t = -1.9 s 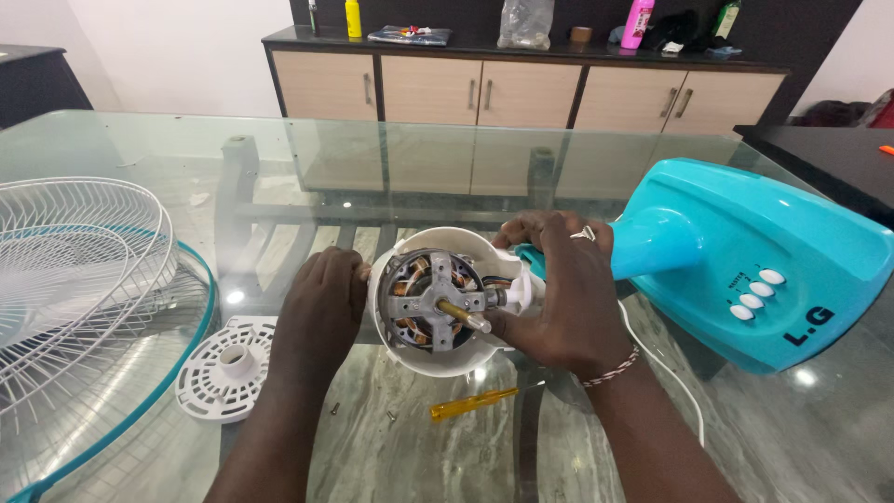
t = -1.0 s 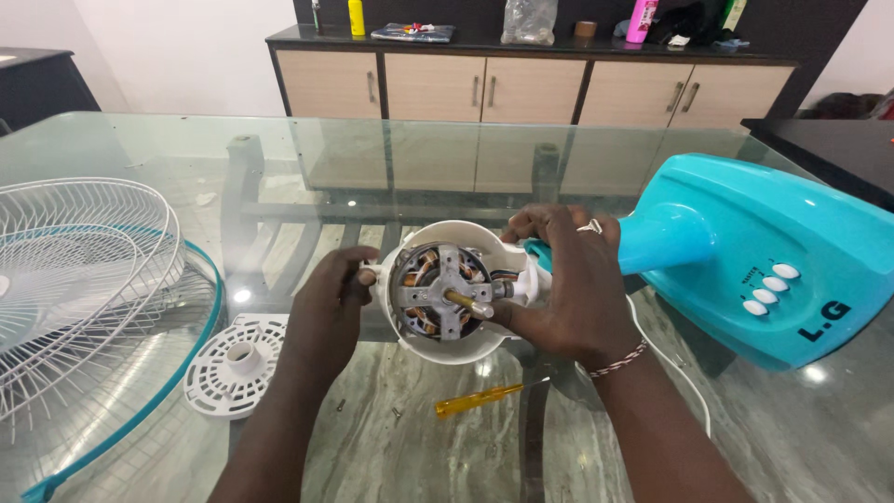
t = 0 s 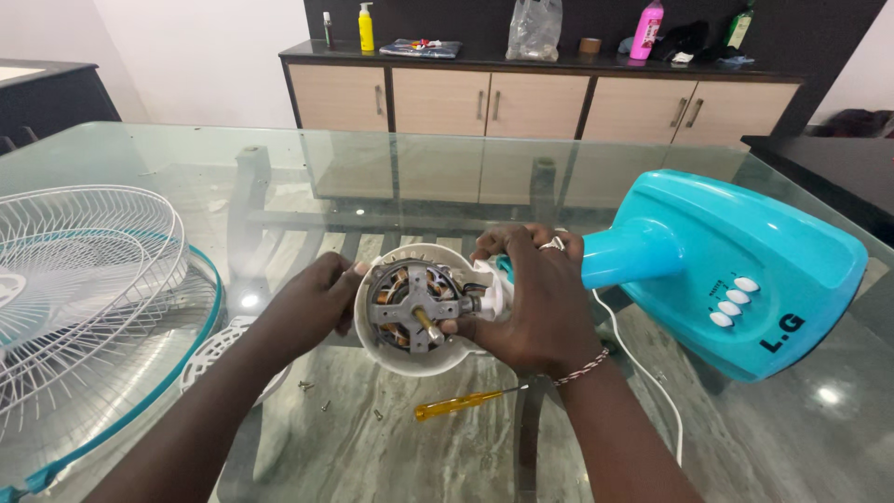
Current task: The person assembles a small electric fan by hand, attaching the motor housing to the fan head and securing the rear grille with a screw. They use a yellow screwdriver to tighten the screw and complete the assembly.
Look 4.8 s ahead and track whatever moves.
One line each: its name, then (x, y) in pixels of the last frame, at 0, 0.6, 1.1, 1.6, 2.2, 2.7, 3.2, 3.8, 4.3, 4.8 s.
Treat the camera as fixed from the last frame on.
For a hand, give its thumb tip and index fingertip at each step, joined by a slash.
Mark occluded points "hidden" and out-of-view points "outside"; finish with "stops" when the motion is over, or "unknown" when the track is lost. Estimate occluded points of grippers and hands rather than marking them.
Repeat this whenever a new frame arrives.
turquoise table fan body with motor: (626, 257) (630, 249) (614, 235) (613, 240) (611, 244) (617, 234) (618, 246) (603, 234) (608, 229) (592, 235)
white cylindrical motor housing: (423, 309) (422, 303) (412, 286) (419, 281) (406, 283) (414, 270) (418, 268) (425, 310) (424, 256) (412, 278)
left hand: (359, 271)/(354, 294) (357, 251)/(349, 261) (359, 259)/(359, 290) (375, 254)/(382, 254) (349, 232)/(350, 269) (368, 239)/(370, 270) (367, 244)/(357, 248) (365, 256)/(366, 287) (366, 255)/(367, 256) (364, 265)/(362, 296)
right hand: (438, 340)/(485, 248) (439, 331)/(489, 236) (451, 336)/(465, 248) (455, 328)/(470, 226) (443, 333)/(470, 217) (455, 329)/(480, 214) (452, 331)/(483, 214) (458, 329)/(464, 260) (444, 243)/(471, 209) (424, 244)/(449, 223)

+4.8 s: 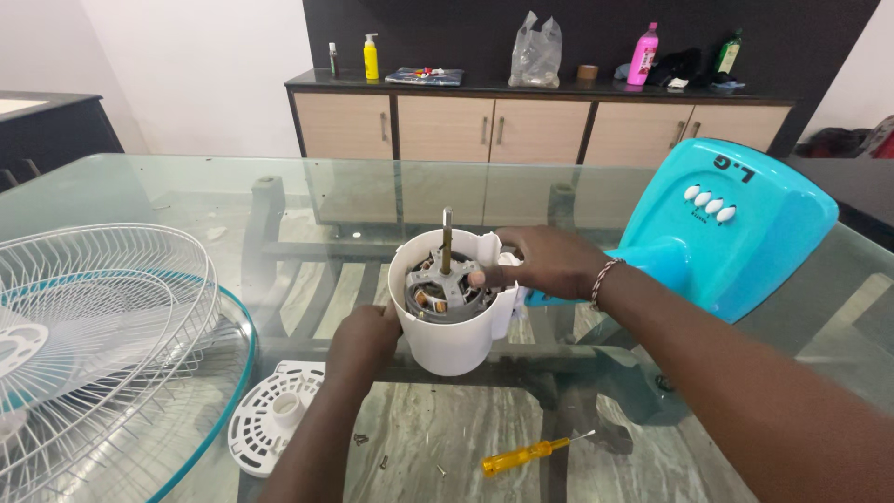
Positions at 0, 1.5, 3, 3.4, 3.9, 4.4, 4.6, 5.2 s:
turquoise table fan body with motor: (645, 270) (652, 264) (631, 248) (631, 241) (605, 243) (601, 243) (604, 244) (589, 227)
white cylindrical motor housing: (450, 314) (442, 327) (444, 303) (453, 304) (438, 308) (443, 301) (439, 298) (465, 308)
small white oscillation knob: hidden hidden hidden hidden hidden (385, 292) (387, 286) (402, 301)
left hand: (396, 301)/(392, 333) (386, 295)/(379, 300) (389, 284)/(380, 292) (393, 277)/(400, 315) (377, 277)/(382, 322) (384, 298)/(384, 284) (383, 294)/(379, 287) (405, 282)/(399, 306)
right hand: (473, 283)/(488, 258) (557, 258)/(552, 257) (533, 242)/(520, 273) (547, 233)/(526, 266) (570, 253)/(575, 263) (507, 270)/(505, 278) (507, 270)/(506, 276) (519, 258)/(508, 266)

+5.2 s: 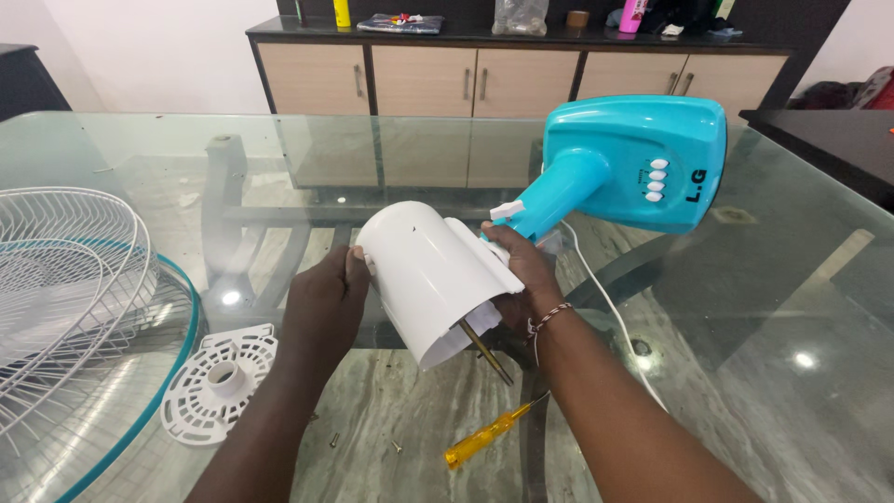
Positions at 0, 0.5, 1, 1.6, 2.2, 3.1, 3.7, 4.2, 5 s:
turquoise table fan body with motor: (562, 189) (544, 178) (553, 181) (546, 173) (549, 171) (557, 170) (549, 171) (535, 173) (534, 176)
white cylindrical motor housing: (429, 277) (432, 281) (436, 269) (432, 274) (432, 272) (440, 268) (426, 261) (436, 273) (445, 261)
small white oscillation knob: (359, 269) (373, 282) (376, 265) (370, 277) (373, 265) (377, 271) (366, 255) (377, 279) (391, 280)
left hand: (360, 250)/(356, 275) (369, 284)/(363, 298) (377, 273)/(368, 273) (360, 269)/(359, 299) (371, 265)/(378, 289) (380, 275)/(375, 272) (363, 255)/(351, 280) (377, 294)/(361, 303) (434, 329)/(366, 240)
right hand: (488, 222)/(477, 231) (484, 223)/(481, 230) (487, 220)/(488, 225) (482, 219)/(484, 226) (484, 217)/(484, 223) (488, 216)/(484, 226) (478, 215)/(477, 219) (477, 218)/(474, 227) (426, 280)/(407, 292)

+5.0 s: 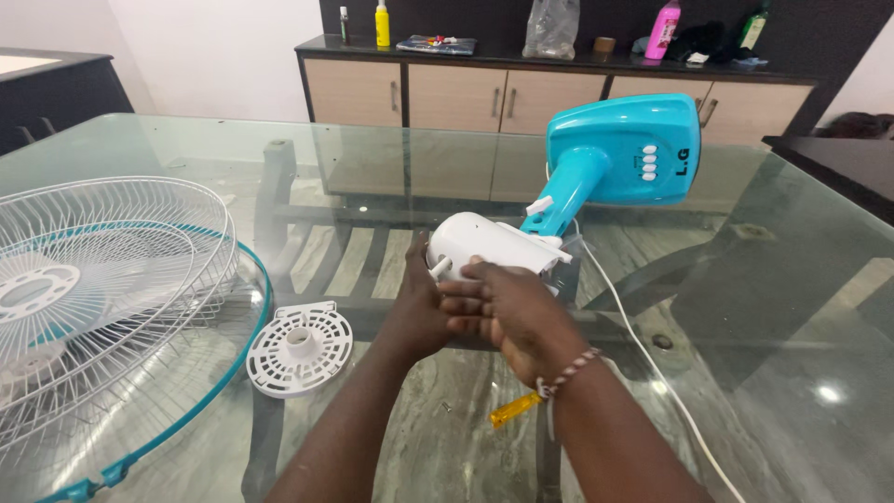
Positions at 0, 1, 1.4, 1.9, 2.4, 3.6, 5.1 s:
white cylindrical motor housing: (492, 251) (497, 284) (491, 282) (490, 276) stops
left hand: (476, 313)/(420, 232) (444, 293)/(445, 245) (430, 286)/(435, 244) (422, 275)/(433, 246) (435, 286)/(434, 234) (426, 284)/(429, 233) (424, 281)/(419, 243)
right hand: (478, 264)/(459, 276) (459, 274)/(435, 276) (446, 278)/(431, 284) (441, 272)/(432, 272) (443, 269)/(427, 273) (437, 275)/(426, 275) (425, 258)/(420, 274)

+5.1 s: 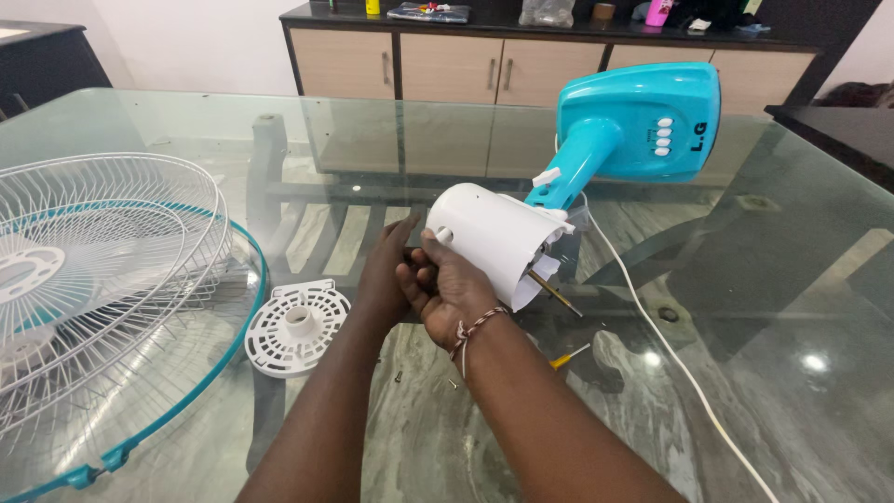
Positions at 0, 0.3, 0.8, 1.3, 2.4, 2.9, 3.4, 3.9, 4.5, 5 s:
small white oscillation knob: (441, 236) (429, 245) (436, 236) (433, 239) (440, 237) (432, 236) (428, 240) (416, 256) (412, 290) (447, 292)
left hand: (423, 255)/(417, 215) (421, 256)/(417, 216) (423, 259)/(418, 217) (422, 261)/(414, 217) (400, 249)/(401, 231) (424, 240)/(423, 250) (437, 250)/(413, 240) (428, 255)/(425, 245) (418, 272)/(412, 262) (457, 270)/(391, 210)
right hand: (425, 230)/(420, 247) (428, 227)/(425, 249) (421, 235)/(416, 244) (428, 240)/(419, 245) (424, 254)/(417, 259) (445, 257)/(440, 257) (486, 243)/(502, 207) (486, 238)/(501, 207) (495, 236)/(535, 191) (536, 231)/(532, 249)

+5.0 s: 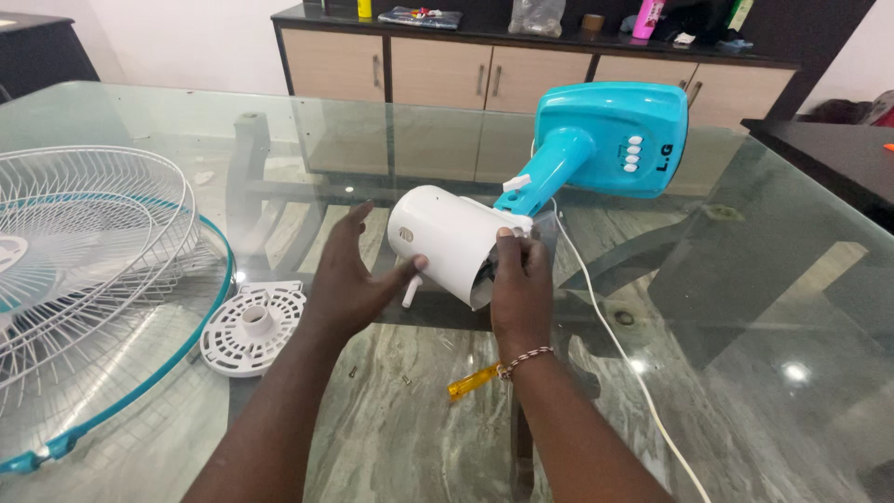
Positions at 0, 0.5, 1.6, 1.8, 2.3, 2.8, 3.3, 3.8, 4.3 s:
turquoise table fan body with motor: (556, 163) (556, 154) (558, 158) (561, 155) (562, 158) (539, 155) (533, 156) (529, 160) (531, 164)
white cylindrical motor housing: (453, 242) (457, 229) (466, 225) (456, 221) (427, 202) (348, 192) (346, 197) stops
left hand: (426, 269)/(363, 208) (478, 287)/(400, 182) (479, 290)/(421, 180) (464, 286)/(415, 178) (445, 262)/(375, 167) (388, 209)/(283, 182) (400, 223)/(286, 187) (395, 222)/(323, 182) (332, 192)/(353, 205)
right hand: (505, 232)/(502, 250) (524, 235)/(510, 230) (518, 190)/(508, 209) (517, 192)/(508, 206) (525, 189)/(515, 201) (523, 194)/(512, 203) (513, 200)/(505, 212) (508, 202)/(499, 218) (513, 204)/(497, 220)

